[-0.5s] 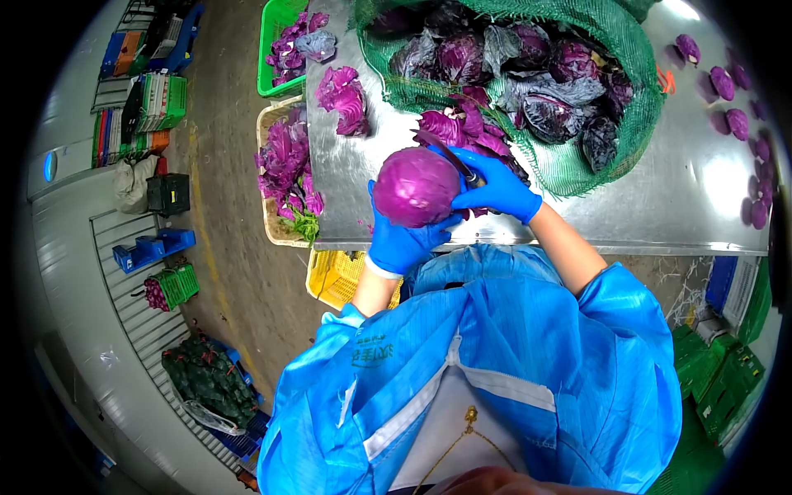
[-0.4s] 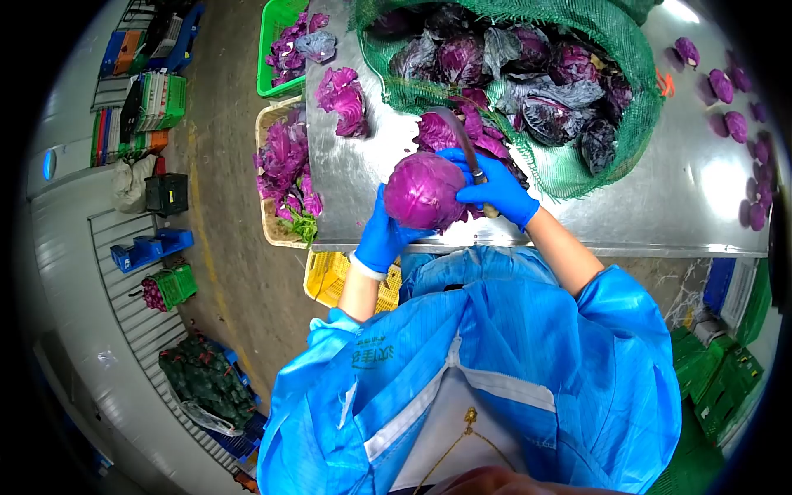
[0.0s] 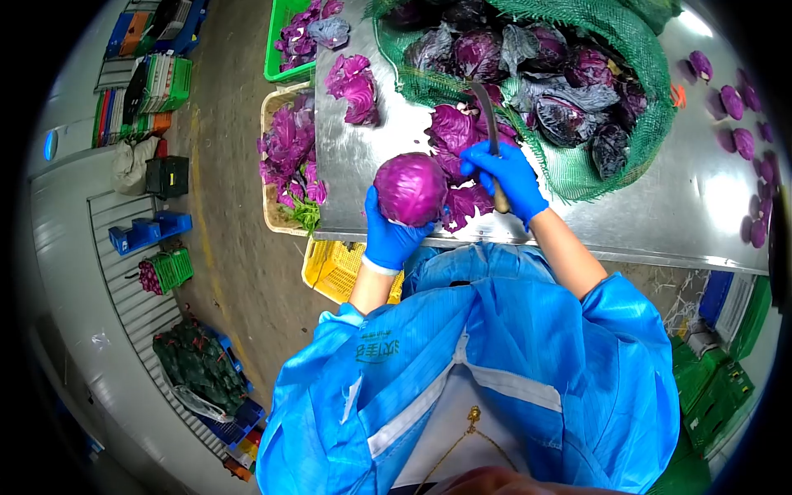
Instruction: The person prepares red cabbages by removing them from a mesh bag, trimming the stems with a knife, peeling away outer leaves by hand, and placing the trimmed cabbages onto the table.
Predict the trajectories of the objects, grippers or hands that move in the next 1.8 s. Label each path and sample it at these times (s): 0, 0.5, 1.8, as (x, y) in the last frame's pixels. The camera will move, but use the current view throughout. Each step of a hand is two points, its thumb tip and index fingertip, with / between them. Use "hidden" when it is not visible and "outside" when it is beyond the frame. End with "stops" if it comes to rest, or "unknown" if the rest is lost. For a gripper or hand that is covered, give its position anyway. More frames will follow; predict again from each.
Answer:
peeled red cabbage: (410, 189) (419, 187) (726, 178)
curved knife with wooden handle: (493, 146) (458, 166) (699, 164)
left hand: (372, 185)/(411, 170) (407, 202)/(397, 166) (395, 65)/(390, 46)
right hand: (470, 150)/(467, 158) (437, 184)/(439, 177) (682, 142)/(683, 132)

